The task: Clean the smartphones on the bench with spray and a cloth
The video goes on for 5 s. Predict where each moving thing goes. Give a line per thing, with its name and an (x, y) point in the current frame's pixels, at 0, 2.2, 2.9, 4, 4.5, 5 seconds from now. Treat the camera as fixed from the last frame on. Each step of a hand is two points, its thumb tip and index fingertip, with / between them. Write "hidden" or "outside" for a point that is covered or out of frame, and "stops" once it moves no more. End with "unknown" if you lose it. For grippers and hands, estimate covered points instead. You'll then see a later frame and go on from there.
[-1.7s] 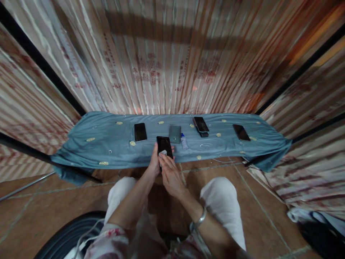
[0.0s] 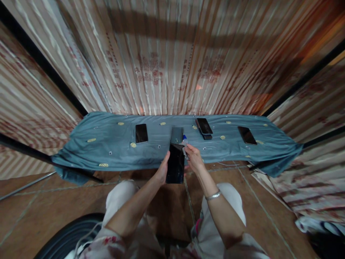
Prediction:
black smartphone: (176, 163) (171, 167) (170, 159) (162, 152) (162, 148) (170, 157)
small gray cleaning cloth: (185, 150) (170, 146) (178, 146) (164, 175) (170, 170) (183, 163)
left hand: (169, 152)/(183, 156) (169, 151)/(178, 153) (164, 148)/(175, 151) (156, 140)/(166, 142) (144, 138)/(161, 135) (155, 146)/(165, 145)
right hand: (183, 147)/(181, 144) (176, 150)/(167, 141) (175, 147)/(173, 144) (168, 165)/(168, 164) (171, 160)/(172, 159) (182, 148)/(182, 150)

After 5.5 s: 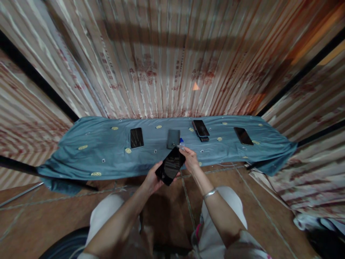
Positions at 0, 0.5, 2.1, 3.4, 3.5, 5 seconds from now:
black smartphone: (171, 165) (164, 156) (166, 154) (173, 141) (173, 141) (172, 139)
small gray cleaning cloth: (182, 148) (177, 157) (170, 174) (180, 159) (180, 158) hidden
left hand: (163, 162)/(173, 162) (157, 157)/(165, 155) (160, 155)/(165, 155) (167, 141)/(169, 141) (168, 141)/(170, 142) (171, 155)/(173, 149)
right hand: (179, 149)/(179, 147) (177, 149)/(177, 149) (173, 161)/(170, 164) (178, 147)/(177, 149) (179, 147)/(176, 149) unknown

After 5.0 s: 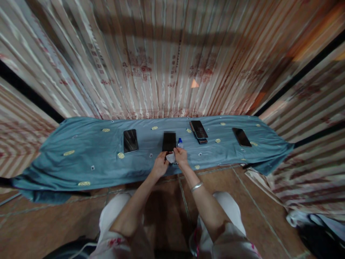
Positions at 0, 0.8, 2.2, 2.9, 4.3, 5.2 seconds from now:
black smartphone: (169, 142) (169, 143) (162, 156) (155, 164) (173, 168) (205, 140)
small gray cleaning cloth: hidden (173, 165) (175, 179) (168, 190) (183, 198) (211, 158)
left hand: (167, 159)/(170, 153) (161, 154)/(161, 147) (158, 155)/(156, 152) (152, 161)/(150, 156) (169, 169)/(165, 161) (170, 164)/(169, 161)

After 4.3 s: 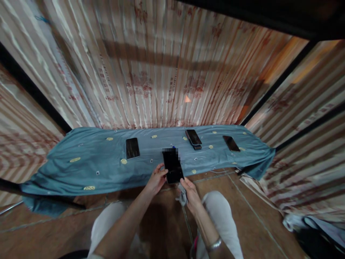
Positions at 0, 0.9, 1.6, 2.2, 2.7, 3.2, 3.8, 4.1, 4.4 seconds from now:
black smartphone: (173, 166) (199, 144) (197, 139) (194, 134) stops
small gray cleaning cloth: (182, 195) (206, 162) (205, 156) (201, 149) hidden hidden (199, 146) (196, 147) (176, 164)
left hand: (169, 169)/(165, 164) (170, 166)/(169, 164) (171, 167)/(170, 165) (170, 166)/(170, 165) (170, 166)/(169, 165) (168, 164)/(167, 163) (167, 162)/(166, 162) (169, 163)/(168, 162) (170, 160)/(173, 163)
right hand: (181, 178)/(180, 182) (203, 151)/(204, 154) (203, 146)/(203, 148) (200, 139)/(200, 143) (199, 140)/(204, 142) (186, 140)/(198, 129) (188, 140)/(198, 133) (188, 138)/(191, 135) (178, 158)/(176, 152)

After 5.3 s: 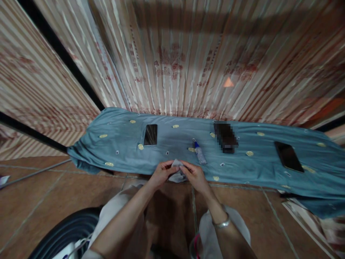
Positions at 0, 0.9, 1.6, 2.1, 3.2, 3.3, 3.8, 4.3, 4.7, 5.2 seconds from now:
small gray cleaning cloth: (177, 172) (183, 166) (185, 166) (180, 163) (176, 160) (177, 160) (177, 161) (174, 161) (174, 162) (176, 165)
small spray bottle with blue top: (199, 152) (199, 152) (199, 152) (198, 148) (184, 167) (186, 167) (189, 169) (183, 165) (185, 164) (196, 151)
left hand: (181, 168)/(182, 165) (184, 174)/(181, 158) (182, 164)/(178, 165) (179, 159)/(178, 158) (176, 156)/(177, 155) (175, 155)/(177, 155) (171, 152)/(179, 155) (167, 153)/(177, 155) (167, 152)/(175, 155) (171, 157)/(175, 157)
right hand: (181, 167)/(177, 162) (189, 162)/(185, 160) (190, 162)/(186, 164) (195, 151)/(200, 146) (186, 172)/(181, 154) (187, 172)/(182, 153) (185, 168)/(185, 152) (181, 169)/(178, 157) (183, 168)/(181, 154) (196, 158)/(200, 141)

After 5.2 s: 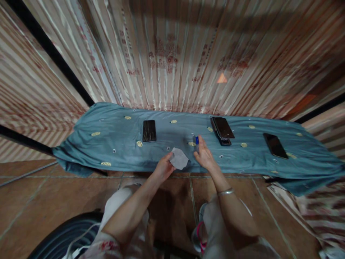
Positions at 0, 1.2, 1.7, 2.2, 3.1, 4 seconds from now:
white-backed smartphone: (149, 130) (150, 129) (151, 131) (153, 134) (175, 144) (182, 159)
small gray cleaning cloth: (178, 159) (192, 155) (197, 156) (195, 153) (167, 152) (187, 143)
left hand: (173, 152)/(177, 152) (156, 138)/(145, 127) unknown
right hand: (197, 151)/(199, 135) (198, 152)/(196, 148) (204, 152)/(202, 150) (201, 150)/(199, 147) (163, 165)/(166, 146) (184, 147)/(189, 134)

